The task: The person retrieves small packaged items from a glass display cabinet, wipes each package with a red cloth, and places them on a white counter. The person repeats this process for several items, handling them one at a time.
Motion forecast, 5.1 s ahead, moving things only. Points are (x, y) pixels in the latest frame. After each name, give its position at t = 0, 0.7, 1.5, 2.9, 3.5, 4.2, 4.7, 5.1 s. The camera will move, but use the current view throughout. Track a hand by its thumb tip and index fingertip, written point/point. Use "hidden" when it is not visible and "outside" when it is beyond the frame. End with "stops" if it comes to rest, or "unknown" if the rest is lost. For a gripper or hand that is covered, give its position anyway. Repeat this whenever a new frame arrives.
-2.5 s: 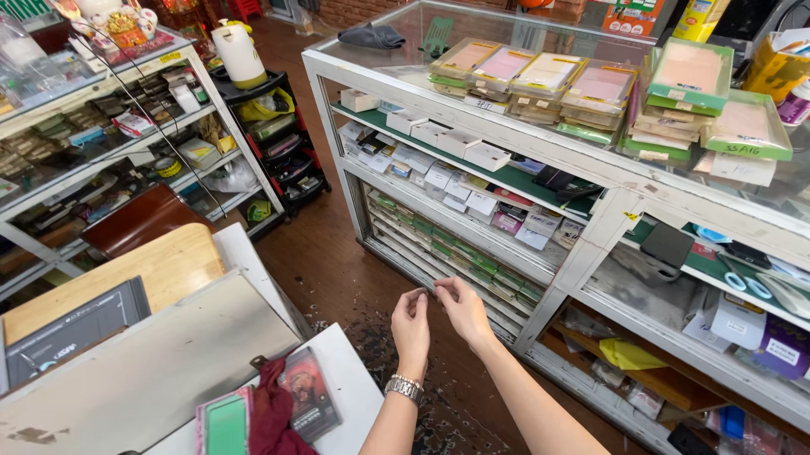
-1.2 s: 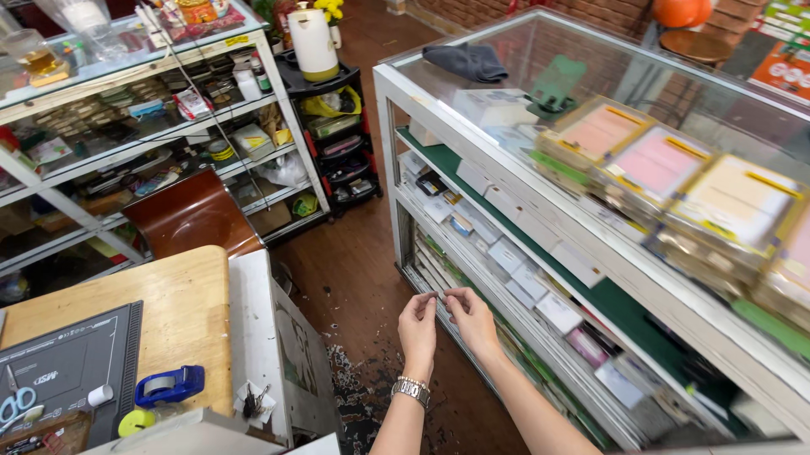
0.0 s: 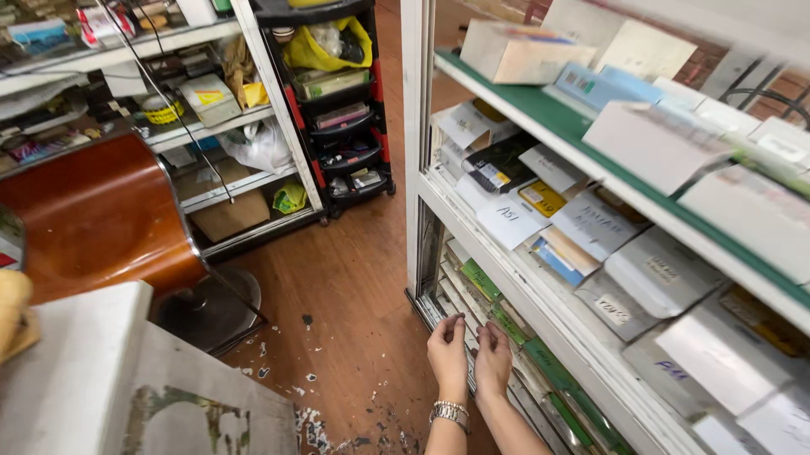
translucent light green phone case package: hidden (477, 271) (475, 274) (463, 278) (428, 305) (374, 444) outside hidden
clear yellow-labelled package with pink phone case: hidden hidden (463, 296) (449, 308) (417, 370) outside hidden hidden
left hand: (460, 320)/(461, 317) (456, 306)/(457, 304) (450, 293)/(452, 290) (441, 284)/(426, 289) (383, 337)/(391, 327) outside unknown
right hand: (485, 330)/(487, 324) (485, 302)/(484, 301) (499, 286)/(480, 284) (479, 286)/(472, 288) (443, 338)/(435, 338) outside unknown

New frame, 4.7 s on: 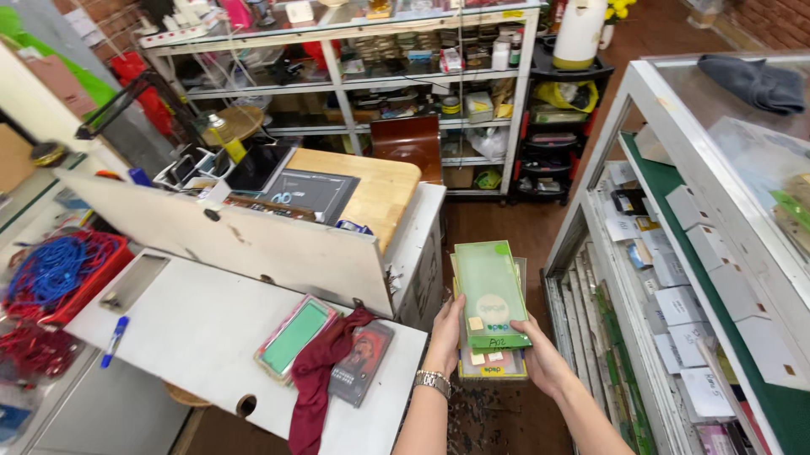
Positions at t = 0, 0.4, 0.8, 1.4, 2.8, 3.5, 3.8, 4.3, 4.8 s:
dark red cloth: (316, 369) (316, 369) (316, 369) (318, 378) (245, 371) (192, 349) (208, 390) (198, 400) (200, 423)
translucent light green phone case package: (491, 293) (427, 310) (309, 336) (243, 317) (261, 327) (252, 316) (245, 347) (251, 354) (262, 364)
clear yellow-labelled package with pink phone case: (491, 363) (428, 390) (293, 420) (224, 381) (172, 375) stops
left hand: (461, 296)/(459, 295) (393, 320)/(405, 314) (277, 348)/(285, 339) (211, 322)/(221, 317) (236, 330)/(238, 330) (223, 335)/(243, 334) (216, 367)/(239, 353) (215, 382)/(246, 366) (212, 383)/(248, 388)
right hand: (515, 320)/(511, 306) (449, 342)/(441, 330) (313, 367)/(316, 355) (310, 375)/(346, 334) (267, 372)/(281, 357) (195, 351)/(226, 351) (219, 386)/(238, 395) (200, 403)/(223, 405) (193, 427)/(227, 421)

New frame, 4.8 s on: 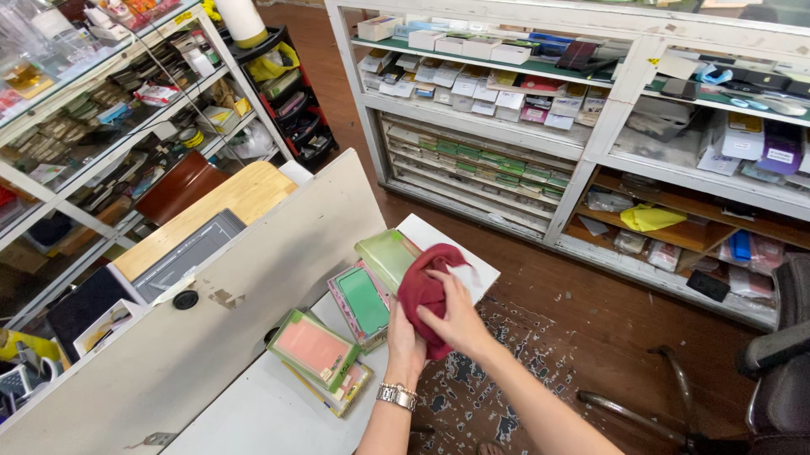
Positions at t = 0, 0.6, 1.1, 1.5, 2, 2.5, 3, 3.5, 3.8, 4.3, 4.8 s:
dark red cloth: (427, 291) (483, 298) (481, 281) (400, 261) (444, 274) (418, 268) (390, 258) (404, 292) (410, 288) (439, 269) (424, 271)
translucent light green phone case package: (394, 265) (427, 282) (428, 287) (408, 314) (407, 320) (414, 331) (400, 330) (397, 353) (387, 336) (379, 319) (384, 318)
left hand: (395, 290)/(409, 275) (418, 305)/(415, 286) (422, 310)/(416, 287) (409, 320)/(402, 286) (398, 346)/(397, 315) (409, 338)/(411, 311) (391, 321)/(387, 309) (400, 315)/(384, 299) (390, 305)/(379, 295) (372, 303)/(370, 293) (378, 299)/(373, 288)
right hand: (422, 312)/(433, 275) (487, 270)/(490, 264) (477, 262)/(487, 256) (404, 297)/(408, 254) (429, 241)/(436, 234) (410, 267)/(416, 248) (378, 282)/(391, 259) (380, 270)/(388, 249) (393, 256)/(395, 241) (440, 243)/(432, 234) (416, 245)/(411, 233)

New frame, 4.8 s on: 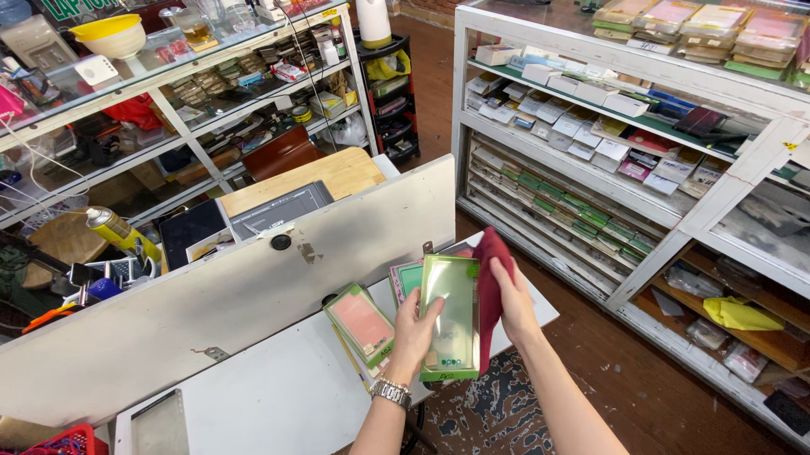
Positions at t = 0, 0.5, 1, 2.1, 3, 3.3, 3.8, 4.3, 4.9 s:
dark red cloth: (490, 288) (484, 294) (471, 330) (422, 333) (420, 323) (426, 314) (485, 306) (500, 297) (538, 339)
translucent light green phone case package: (449, 316) (449, 313) (430, 273) (316, 358) (308, 376) stops
green package with salmon pink phone case: (362, 324) (362, 324) (362, 324) (362, 324) (363, 307) (391, 272) (458, 264) (488, 277) (508, 339)
left hand: (442, 299)/(439, 288) (443, 295)/(440, 280) (427, 287)/(424, 273) (314, 371)/(302, 368) (365, 319)/(370, 316) (407, 294)/(409, 288) (454, 294)/(458, 284) (470, 299)/(475, 299) (490, 329)/(488, 306)
right hand: (492, 261)/(488, 249) (479, 263)/(474, 254) (467, 281)/(472, 277) (397, 303)/(403, 295) (398, 287)/(407, 279) (418, 299)/(423, 276) (462, 310)/(470, 279) (490, 309)/(494, 280) (529, 291)/(537, 282)

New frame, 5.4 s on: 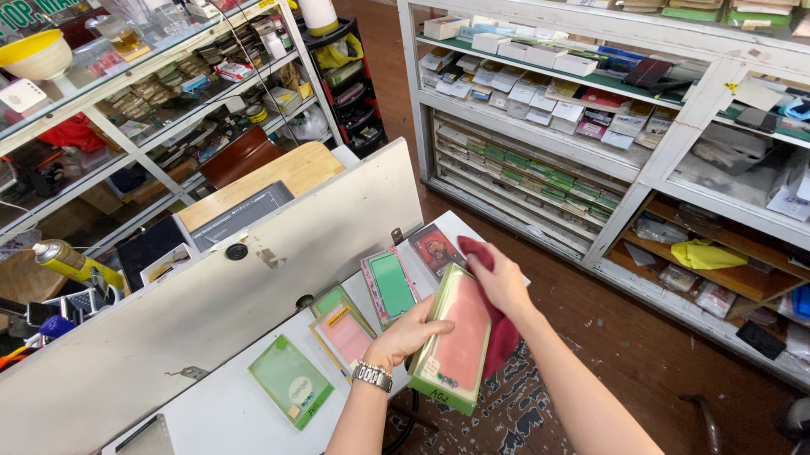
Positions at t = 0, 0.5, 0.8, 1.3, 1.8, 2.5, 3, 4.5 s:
dark red cloth: (494, 310) (490, 313) (462, 335) (456, 318) (421, 317) (447, 335) (378, 366) (374, 336)
green package with salmon pink phone case: (456, 336) (420, 311) (410, 289) (372, 289) (385, 274) (347, 290) (317, 346) (291, 375)
clear yellow-labelled package with pink phone case: (346, 337) (346, 337) (346, 337) (346, 337) (346, 337) (346, 337) (346, 337) (337, 299)
left hand: (450, 326)/(452, 296) (408, 304)/(411, 286) (397, 283)/(393, 269) (359, 289)/(353, 281) (382, 285)/(372, 265) (338, 291)/(326, 279) (297, 352)/(288, 346) (353, 313)/(355, 309)
right hand: (468, 261)/(467, 245) (474, 274)/(469, 275) (435, 292)/(433, 272) (432, 291)/(435, 269) (399, 311)/(394, 278) (428, 292)/(423, 293) (340, 332)/(337, 338) (360, 320)/(355, 305)

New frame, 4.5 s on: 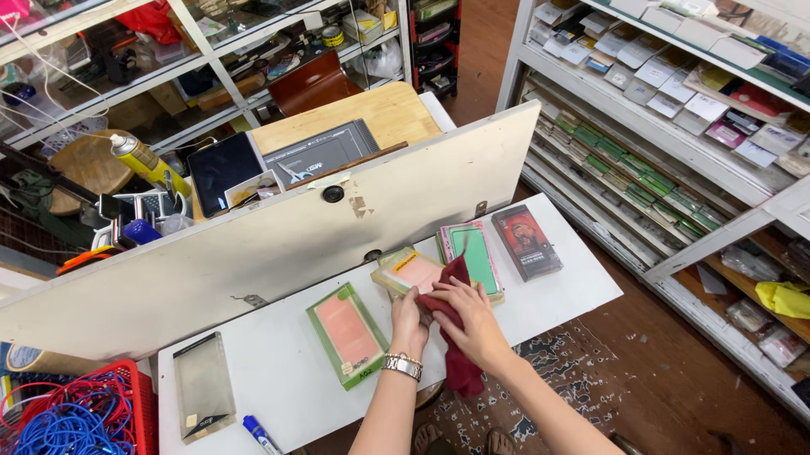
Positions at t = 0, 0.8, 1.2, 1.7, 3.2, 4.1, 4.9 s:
dark red cloth: (456, 329) (521, 331) (567, 315) (555, 368) (546, 371) (488, 328) (450, 338)
clear yellow-labelled package with pink phone case: (411, 274) (511, 275) (542, 288) (542, 307) (539, 316) (384, 312) (333, 335)
dark-edged package with green phone case: (430, 296) (430, 296) (430, 296) (430, 296) (430, 296) (430, 296) (388, 279)
left hand: (414, 288)/(416, 283) (459, 280)/(462, 271) (459, 275)/(462, 263) (489, 293)/(490, 274) (508, 296)/(503, 288) (364, 311)/(351, 310) (390, 299)/(372, 291)
right hand: (443, 308)/(440, 290) (500, 324)/(495, 307) (612, 268)/(597, 262) (509, 292)/(507, 262) (566, 263)/(533, 261) (495, 273)/(478, 287) (427, 298)/(429, 305)

